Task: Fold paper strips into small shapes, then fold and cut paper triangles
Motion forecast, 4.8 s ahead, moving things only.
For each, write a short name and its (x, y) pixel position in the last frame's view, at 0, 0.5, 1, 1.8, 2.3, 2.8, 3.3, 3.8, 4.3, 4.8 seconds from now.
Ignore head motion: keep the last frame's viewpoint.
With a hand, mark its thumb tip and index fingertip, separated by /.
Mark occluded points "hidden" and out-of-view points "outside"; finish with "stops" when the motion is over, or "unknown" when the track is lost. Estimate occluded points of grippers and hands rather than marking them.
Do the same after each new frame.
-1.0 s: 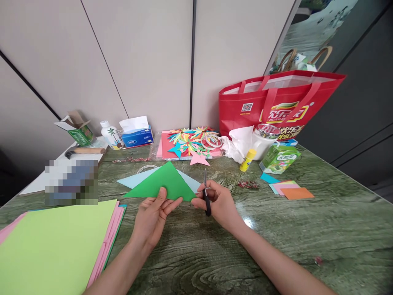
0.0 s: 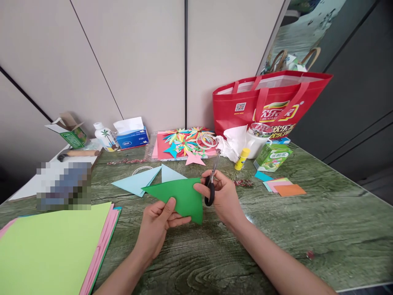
green folded paper triangle: (182, 196) (187, 197) (186, 199) (181, 202) (182, 201) (182, 200) (181, 198) (178, 201) (161, 206) (162, 211)
black-handled scissors: (211, 183) (215, 182) (215, 182) (212, 185) (213, 185) (214, 185) (213, 187) (211, 187) (213, 209) (211, 213)
left hand: (179, 202)/(172, 218) (183, 204)/(177, 218) (182, 204)/(175, 219) (162, 193)/(167, 198) (157, 190)/(160, 179) (177, 202)/(175, 210) (177, 200)/(178, 208) (179, 204)/(182, 198) (159, 206)/(163, 205) (161, 211)/(170, 206)
right hand: (194, 187)/(203, 179) (198, 187)/(206, 177) (198, 187)/(207, 177) (196, 189)/(204, 180) (196, 189)/(205, 180) (196, 189)/(205, 180) (196, 190)/(205, 180) (195, 193)/(201, 182) (207, 227)/(196, 214) (205, 232)/(194, 220)

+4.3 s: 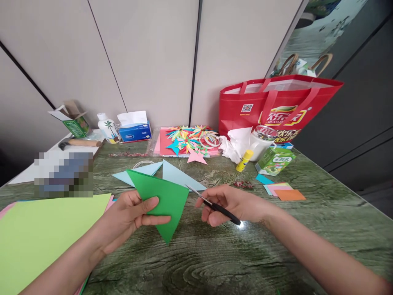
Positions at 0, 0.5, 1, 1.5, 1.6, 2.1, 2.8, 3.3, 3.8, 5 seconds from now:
green folded paper triangle: (163, 200) (163, 205) (164, 204) (165, 204) (165, 204) (165, 205) (167, 206) (167, 206) (168, 207) (177, 220)
black-handled scissors: (215, 206) (213, 210) (212, 209) (213, 209) (213, 209) (214, 210) (216, 212) (216, 213) (219, 214) (218, 219)
left hand: (161, 200)/(164, 199) (162, 204)/(172, 200) (164, 203)/(172, 201) (164, 203)/(173, 200) (164, 203)/(173, 201) (164, 205)/(173, 202) (166, 205)/(174, 203) (165, 205)/(174, 203) (166, 205)/(174, 203) (174, 215)/(185, 209)
right hand: (208, 224)/(197, 210) (206, 228)/(194, 216) (204, 227)/(195, 217) (204, 227)/(198, 220) (204, 228)/(199, 220) (204, 230)/(201, 221) (206, 233)/(203, 223) (206, 232)/(207, 225) (207, 233)/(210, 225) (209, 245)/(203, 228)

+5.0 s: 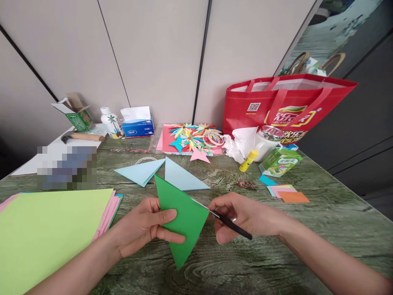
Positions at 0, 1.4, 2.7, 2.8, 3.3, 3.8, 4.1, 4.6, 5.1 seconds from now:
green folded paper triangle: (182, 218) (191, 232) (191, 233) (191, 233) (192, 231) (196, 236) (196, 236) (198, 240) (200, 242)
black-handled scissors: (223, 219) (224, 225) (224, 224) (224, 224) (225, 225) (227, 228) (227, 227) (226, 230) (225, 227)
left hand: (180, 213)/(190, 207) (185, 225)/(198, 218) (186, 225)/(198, 222) (185, 225)/(198, 222) (181, 213)/(195, 221) (186, 216)/(200, 224) (187, 214)/(201, 221) (187, 218)/(201, 227) (188, 220)/(203, 230)
right hand: (216, 245)/(208, 227) (217, 251)/(208, 235) (214, 243)/(211, 239) (215, 244)/(210, 239) (217, 247)/(213, 238) (216, 252)/(206, 237) stops

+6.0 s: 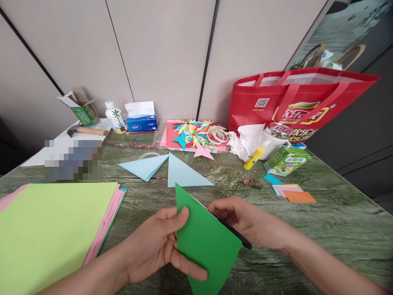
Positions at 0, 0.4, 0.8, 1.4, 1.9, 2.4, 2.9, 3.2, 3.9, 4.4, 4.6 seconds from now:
green folded paper triangle: (208, 244) (208, 245) (212, 254) (215, 256) (216, 257) (216, 259) (151, 174) (159, 177) (213, 263) (206, 259) (206, 261)
black-handled scissors: (225, 225) (225, 223) (222, 224) (220, 223) (219, 222) (218, 222) (209, 202) (185, 219) (214, 215) (209, 213) (208, 213)
left hand: (192, 213)/(206, 229) (194, 213)/(206, 228) (196, 218)/(214, 239) (200, 218)/(216, 239) (202, 223)/(219, 239) (200, 223)/(219, 242) (144, 164)/(148, 170) (151, 171)/(158, 174) (201, 223)/(217, 247) (197, 224)/(212, 246) (198, 226)/(214, 245)
right hand: (211, 245)/(205, 232) (212, 239)/(206, 234) (208, 243)/(201, 229) (208, 242)/(200, 228) (209, 243)/(203, 230) (208, 243)/(204, 231) (201, 210)/(202, 201) (186, 230)/(175, 221) (201, 229)/(197, 216) (198, 230)/(196, 221) (199, 229)/(198, 221)

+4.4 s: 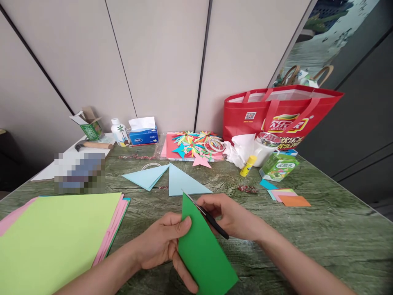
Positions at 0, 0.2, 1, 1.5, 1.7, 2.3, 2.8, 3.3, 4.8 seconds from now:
green folded paper triangle: (204, 254) (204, 255) (186, 201) (189, 203) (189, 200) (179, 181) (179, 180) (181, 177) (181, 181)
black-handled scissors: (207, 215) (206, 215) (221, 190) (223, 189) (223, 188) (214, 198) (215, 195) (217, 196) (220, 195)
left hand: (196, 223)/(209, 243) (197, 225)/(212, 242) (178, 192)/(185, 192) (181, 194)/(186, 198) (181, 191)/(183, 197) (166, 180)/(164, 191) (162, 181)/(164, 181) (164, 177)/(168, 178) (162, 177)/(156, 176)
right hand: (197, 230)/(195, 222) (198, 229)/(197, 223) (202, 197)/(209, 188) (204, 194)/(213, 186) (205, 194)/(213, 185) (196, 205)/(205, 193) (199, 200)/(207, 192) (200, 199)/(209, 194) (204, 197)/(211, 194)

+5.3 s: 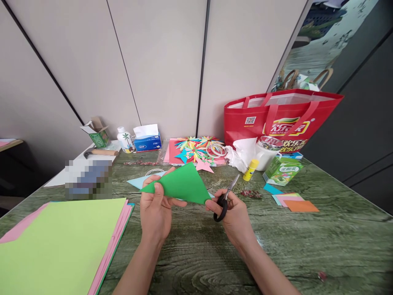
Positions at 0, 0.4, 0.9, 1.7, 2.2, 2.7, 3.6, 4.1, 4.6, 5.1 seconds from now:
green folded paper triangle: (182, 185) (191, 192) (197, 196) (202, 198) (202, 197) (204, 194) (181, 181) stops
black-handled scissors: (225, 200) (229, 197) (234, 197) (236, 196) (237, 196) (242, 199) (224, 200) stops
left hand: (166, 182)/(160, 180) (177, 186)/(173, 181) (182, 189)/(179, 181) (172, 190)/(175, 182) (171, 188)/(172, 181) (170, 185)/(171, 176) (176, 181)/(171, 194) (177, 183)/(168, 197) (177, 183)/(171, 196) (176, 185)/(173, 196)
right hand: (207, 201)/(215, 197) (210, 199)/(218, 192) (213, 196)/(223, 193) (216, 198)/(225, 192) (218, 197)/(227, 192) (219, 196)/(230, 193) (207, 205)/(214, 197) (208, 203)/(216, 197) (208, 204)/(217, 198) (207, 208)/(216, 199)

